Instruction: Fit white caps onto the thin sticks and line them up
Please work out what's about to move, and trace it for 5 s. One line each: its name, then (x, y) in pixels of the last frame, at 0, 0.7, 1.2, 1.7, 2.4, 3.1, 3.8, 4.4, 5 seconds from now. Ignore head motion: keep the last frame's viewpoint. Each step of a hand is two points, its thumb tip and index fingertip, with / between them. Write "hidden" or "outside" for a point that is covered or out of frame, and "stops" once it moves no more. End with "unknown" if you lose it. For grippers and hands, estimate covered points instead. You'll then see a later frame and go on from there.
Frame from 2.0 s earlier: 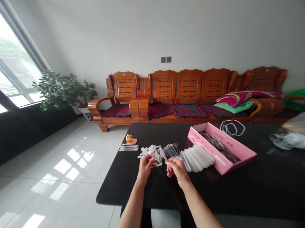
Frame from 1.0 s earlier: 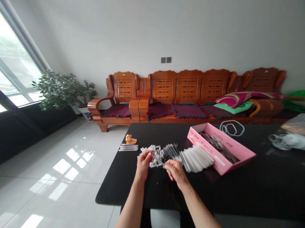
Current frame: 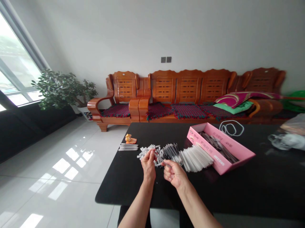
translucent white pen: (159, 162) (132, 151) (129, 151) stops
translucent white pen barrel: hidden hidden hidden (185, 162) (182, 161) (179, 161) (180, 160) (180, 162) (179, 149)
thin dark pen refill: hidden hidden hidden hidden hidden hidden (168, 152) (166, 149) (163, 166)
left hand: (154, 151)/(156, 149) (128, 147)/(125, 146) (123, 151)/(115, 150) (131, 154)/(126, 150) (155, 150)/(155, 149) (171, 151)/(165, 148) (170, 154)/(166, 152) (166, 150)/(167, 153) (165, 161)/(166, 163)
right hand: (164, 159)/(163, 164) (169, 159)/(167, 162) (176, 163)/(175, 166) (187, 164)/(188, 166) unknown

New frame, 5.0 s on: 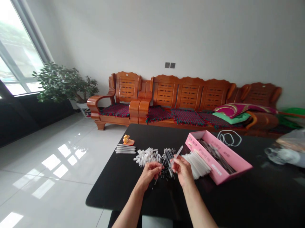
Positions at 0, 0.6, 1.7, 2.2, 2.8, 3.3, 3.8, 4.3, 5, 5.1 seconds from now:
translucent white pen barrel: (177, 155) (180, 153) (182, 158) (182, 159) (180, 160) (181, 159) (182, 160) (181, 160) (177, 161) (177, 160)
thin dark pen refill: (160, 171) (162, 169) (158, 160) hidden hidden hidden hidden hidden hidden hidden
small black pen tip: hidden hidden hidden hidden hidden hidden hidden (166, 177) (165, 165) (165, 165)
left hand: (162, 166)/(163, 168) (164, 169)/(166, 171) (148, 154)/(151, 153) (160, 170)/(163, 169) (167, 172)/(168, 173) (168, 173)/(168, 175) (166, 170)/(168, 172) (167, 180)/(167, 180) (165, 166)/(166, 164) (165, 166)/(165, 164)
right hand: (175, 159)/(175, 157) (175, 157)/(176, 157) (177, 160)/(179, 160) (179, 159)/(181, 159) (177, 162)/(179, 160) (177, 162)/(179, 161) (178, 162)/(180, 161) (177, 163)/(179, 162) (173, 163)/(174, 162) (173, 162)/(174, 161)

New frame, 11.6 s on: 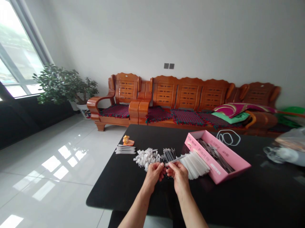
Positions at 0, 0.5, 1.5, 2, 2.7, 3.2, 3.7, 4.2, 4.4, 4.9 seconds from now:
translucent white pen barrel: (175, 161) (176, 162) (176, 162) (176, 162) (160, 165) (160, 164) (158, 163) (134, 153) (127, 151) (124, 152)
small white pen cap: hidden hidden hidden (144, 158) (150, 154) (154, 157) (155, 156) hidden hidden hidden
left hand: (164, 162)/(165, 171) (162, 164)/(162, 167) (161, 165)/(160, 163) (146, 159)/(146, 157) (151, 153)/(151, 153) (154, 153)/(154, 155) (153, 153)/(153, 156) (136, 150)/(136, 150) (119, 147)/(118, 148) (116, 149)/(115, 148)
right hand: (169, 162)/(172, 164) (171, 163)/(173, 164) (172, 163)/(174, 165) (172, 165)/(173, 166) (162, 168)/(161, 175) (162, 167)/(162, 176) (161, 164)/(159, 172) (165, 164)/(162, 168) (167, 167)/(164, 170) (170, 170)/(169, 172)

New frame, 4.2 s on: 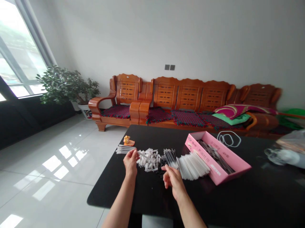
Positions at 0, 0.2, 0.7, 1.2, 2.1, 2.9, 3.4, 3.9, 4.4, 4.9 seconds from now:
translucent white pen barrel: (135, 153) (128, 151) (125, 153) (126, 155) stops
translucent white pen barrel: hidden hidden hidden hidden (181, 164) (178, 168) (179, 170) (180, 170) (178, 168) (180, 162)
thin dark pen refill: hidden hidden hidden hidden hidden hidden hidden (168, 160) (158, 160) (156, 158)
left hand: (136, 150)/(136, 150) (119, 147)/(119, 148) (117, 149)/(115, 148) (117, 150)/(115, 148) (141, 154)/(141, 152) (157, 166)/(159, 164) (170, 173)/(174, 173) (172, 172)/(174, 176) (162, 159)/(164, 159) (149, 157)/(146, 157)
right hand: (165, 164)/(162, 169) (167, 167)/(165, 171) (171, 170)/(169, 173) (184, 172)/(184, 172) (180, 169)/(180, 173) (177, 169)/(177, 170) (178, 169)/(180, 171) (178, 170)/(180, 172) (176, 169)/(178, 168) (178, 162)/(178, 161)

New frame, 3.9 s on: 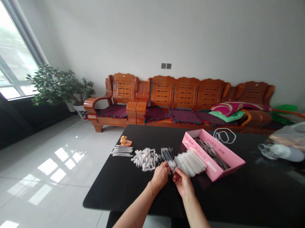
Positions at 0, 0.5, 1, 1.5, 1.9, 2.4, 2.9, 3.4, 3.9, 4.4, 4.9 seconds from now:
translucent white pen barrel: (177, 168) (175, 166) (177, 160) (177, 160) (176, 160) (173, 160) (174, 161) (175, 163) (174, 163) (173, 160) (174, 160)
thin dark pen refill: (166, 159) (155, 159) (153, 158) (156, 158) (160, 159) (164, 161) hidden hidden hidden hidden hidden
left hand: (169, 171)/(171, 174) (159, 158)/(161, 158) (146, 157)/(143, 157) (148, 157)/(146, 157) (151, 156)/(149, 157) (162, 162)/(163, 162) (156, 163)/(156, 163) (161, 170)/(162, 170) (159, 160)/(159, 161) (159, 161)/(160, 161) (161, 162)/(162, 162)
right hand: (175, 168)/(177, 170) (174, 168)/(175, 166) (175, 160)/(175, 159) (174, 160)/(174, 159) (173, 159)/(173, 159) (169, 160)/(170, 159) (171, 161)/(171, 161) (172, 162)/(172, 162) (170, 162)/(170, 162) stops

